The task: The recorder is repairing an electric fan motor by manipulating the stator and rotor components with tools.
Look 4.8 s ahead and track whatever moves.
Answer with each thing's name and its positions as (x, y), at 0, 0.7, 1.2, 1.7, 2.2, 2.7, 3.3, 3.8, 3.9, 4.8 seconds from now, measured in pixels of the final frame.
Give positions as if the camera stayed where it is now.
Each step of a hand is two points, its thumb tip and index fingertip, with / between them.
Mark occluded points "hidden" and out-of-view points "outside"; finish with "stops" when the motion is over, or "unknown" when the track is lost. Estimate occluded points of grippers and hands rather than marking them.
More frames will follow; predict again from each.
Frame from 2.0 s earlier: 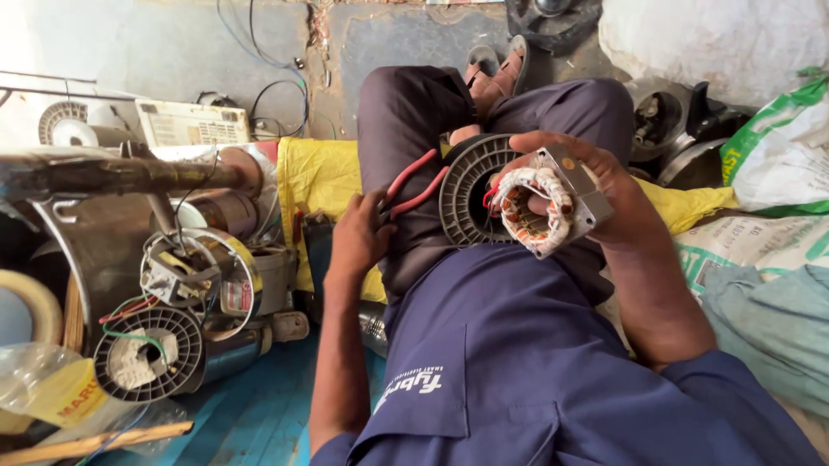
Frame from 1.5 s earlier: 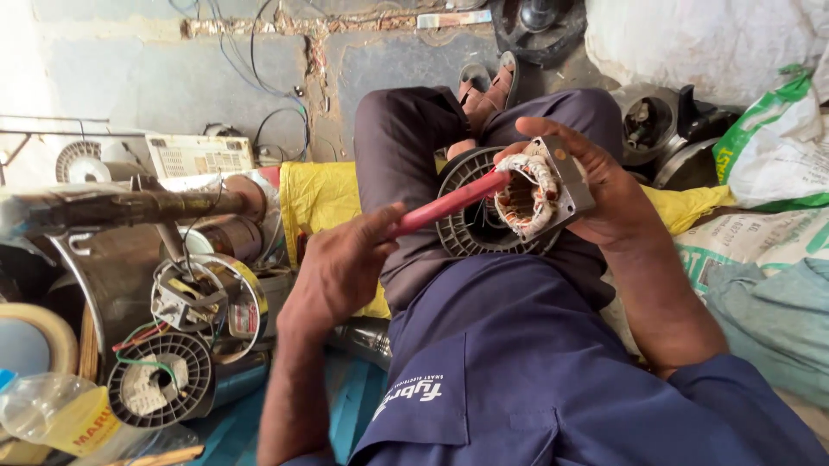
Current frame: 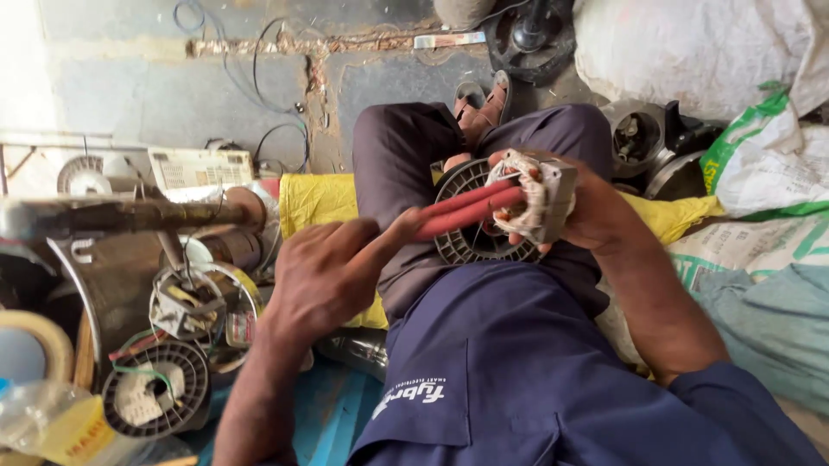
red-handled pliers: (451, 215) (442, 210) (444, 226) (451, 233) (453, 235) (446, 231) (417, 216) (438, 218) (436, 220) (452, 249)
left hand: (381, 260)/(424, 219) (385, 233)/(383, 188) (391, 261)/(403, 229) (394, 249)/(394, 220) (403, 255)/(411, 219) (379, 242)/(404, 207) (375, 247)/(376, 205) (379, 245)/(411, 209) (370, 247)/(405, 210) (379, 251)/(415, 216)
right hand: (548, 160)/(498, 157) (541, 167)/(520, 174) (521, 184)/(508, 175) (526, 164)/(515, 162) (502, 208)/(498, 183) (542, 165)/(508, 160) (527, 193)/(492, 167) (539, 167)/(491, 166) (536, 162)/(489, 167) (523, 181)/(490, 191)

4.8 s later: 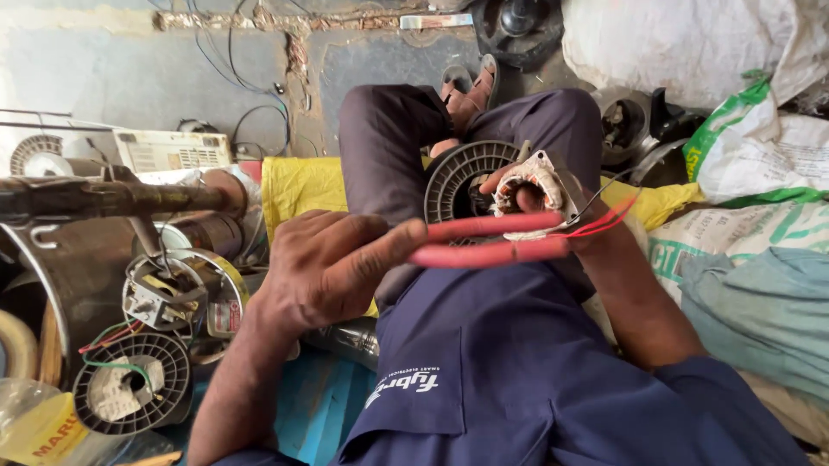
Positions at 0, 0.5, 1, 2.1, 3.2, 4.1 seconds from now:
motor stator with white-wrapped windings and red leads: (538, 195) (543, 196) (540, 202) (550, 212) (554, 203) (531, 204)
red-handled pliers: (464, 243) (436, 222) (459, 243) (450, 243) (444, 231) (438, 219)
left hand: (388, 243)/(430, 208) (387, 248)/(393, 201) (402, 247)/(411, 203) (392, 258)/(405, 209) (380, 251)/(394, 206) (369, 247)/(407, 203)
right hand: (531, 180)/(495, 190) (540, 191)/(513, 191) (537, 206)/(512, 200) (549, 207)/(498, 207) (538, 206)/(501, 198) (522, 200)/(497, 187)

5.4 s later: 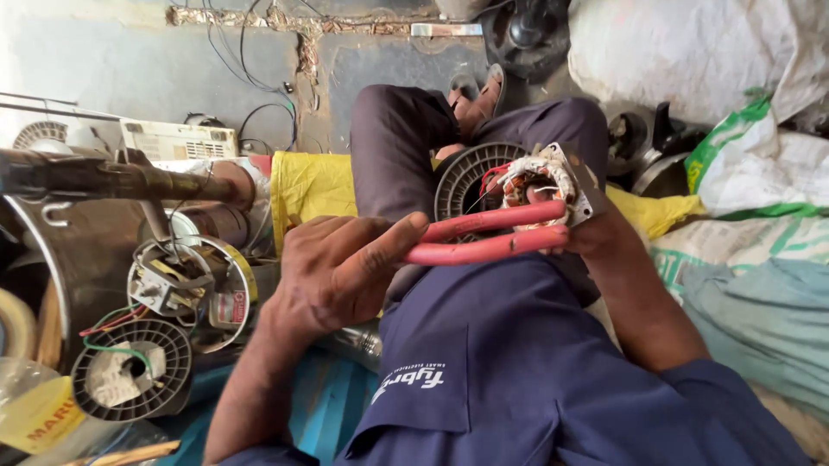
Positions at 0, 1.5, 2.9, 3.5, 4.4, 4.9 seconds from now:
motor stator with white-wrapped windings and red leads: (551, 192) (538, 227) (530, 209) (534, 212) (536, 205) (680, 171)
red-handled pliers: (466, 239) hidden (344, 226) stops
left hand: (390, 252)/(423, 209) (367, 208)/(342, 183) (492, 201)/(504, 166) (495, 197)/(515, 161) (501, 190)/(510, 150) (460, 221)/(459, 198)
right hand: (548, 229)/(506, 185) (504, 230)/(464, 240) (547, 182)/(515, 164) (546, 184)/(522, 162) (556, 170)/(531, 156) (708, 162)/(676, 134)

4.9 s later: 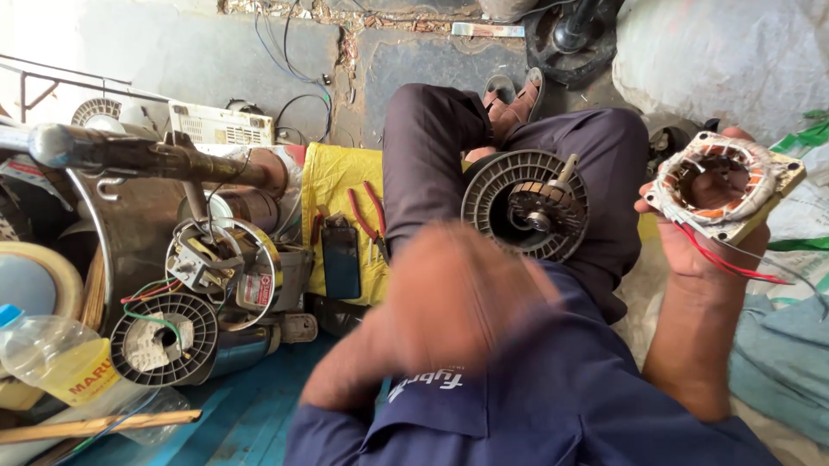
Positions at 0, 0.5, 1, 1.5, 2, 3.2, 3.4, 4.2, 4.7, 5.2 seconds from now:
motor stator with white-wrapped windings and red leads: (723, 186) (677, 181) (703, 189) (697, 197) (591, 209) (580, 213) (560, 216) (557, 201) (553, 192) (561, 190)
dark round rotor with shaft: (545, 208) (545, 208) (547, 203) (536, 218) (528, 195) (533, 171) (533, 165) hidden hidden hidden
left hand: (488, 225)/(488, 203) (579, 228)/(607, 181) (532, 227)/(543, 180) (526, 207)/(528, 192) (525, 183)/(516, 172) (523, 166)/(520, 140) (498, 173)/(499, 150) (514, 193)/(520, 167) (519, 175)/(518, 143) (540, 184)/(540, 156)
right hand: (755, 178)/(721, 147) (725, 196)/(689, 155) (704, 195)/(709, 149) (704, 192)/(704, 158) (600, 193)/(593, 162) (610, 195)/(553, 169) (604, 175)/(551, 163) (579, 174)/(544, 158) (583, 170)/(549, 154) (606, 170)/(550, 155)

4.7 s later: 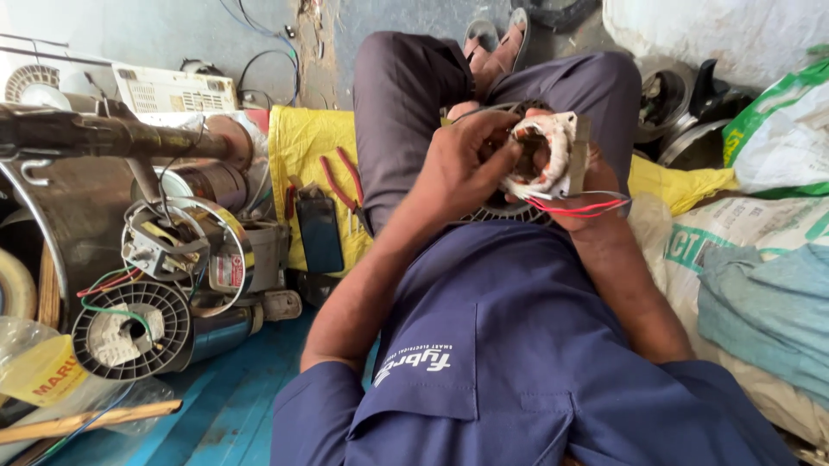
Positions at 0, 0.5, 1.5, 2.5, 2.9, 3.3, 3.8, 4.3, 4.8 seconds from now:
motor stator with white-wrapped windings and red leads: (544, 157) (553, 155) (556, 149) (572, 152) (576, 140) (574, 143) (575, 152) (576, 148) (577, 157)
left hand: (507, 139)/(506, 103) (529, 149)/(530, 118) (516, 131)/(505, 124) (537, 145)/(560, 98) (538, 128)/(534, 104) (538, 138)/(541, 120) (535, 143)/(536, 116) (543, 139)/(542, 98) (522, 135)/(531, 97)
right hand: (576, 131)/(540, 113) (601, 131)/(540, 115) (558, 136)/(561, 94) (609, 125)/(558, 112) (576, 132)/(577, 108) (585, 142)/(583, 110) (569, 131)/(568, 89) (572, 132)/(556, 112) (592, 135)/(575, 99)

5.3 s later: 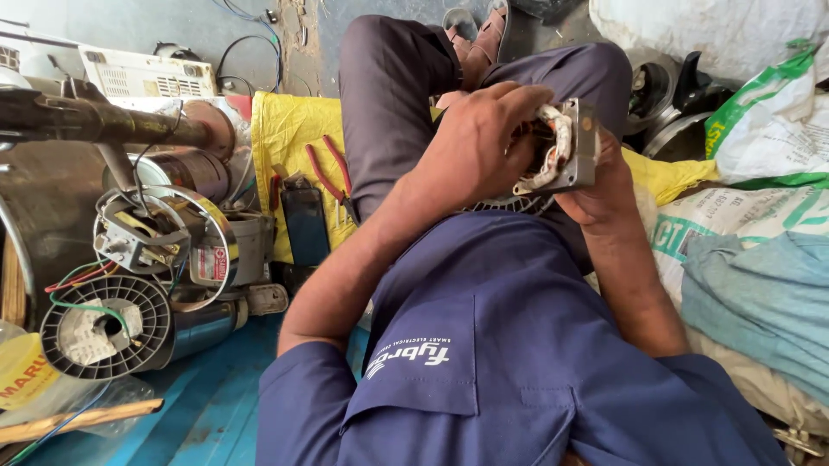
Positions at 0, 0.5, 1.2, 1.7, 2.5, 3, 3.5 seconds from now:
motor stator with white-wrapped windings and red leads: (558, 148) (570, 156) (579, 164) (596, 136) (582, 138) (606, 148) (622, 148)
left hand: (531, 137)/(553, 80) (549, 139)/(563, 103) (573, 140)/(601, 105) (574, 221)/(582, 150) (494, 192)/(476, 111) (336, 206)/(338, 209) (354, 171)/(352, 164)
right hand: (583, 131)/(557, 120) (589, 134)/(554, 121) (586, 140)/(586, 127) (600, 131)/(576, 105) (604, 121)/(596, 105) (607, 140)/(602, 123) (620, 142)/(618, 110)

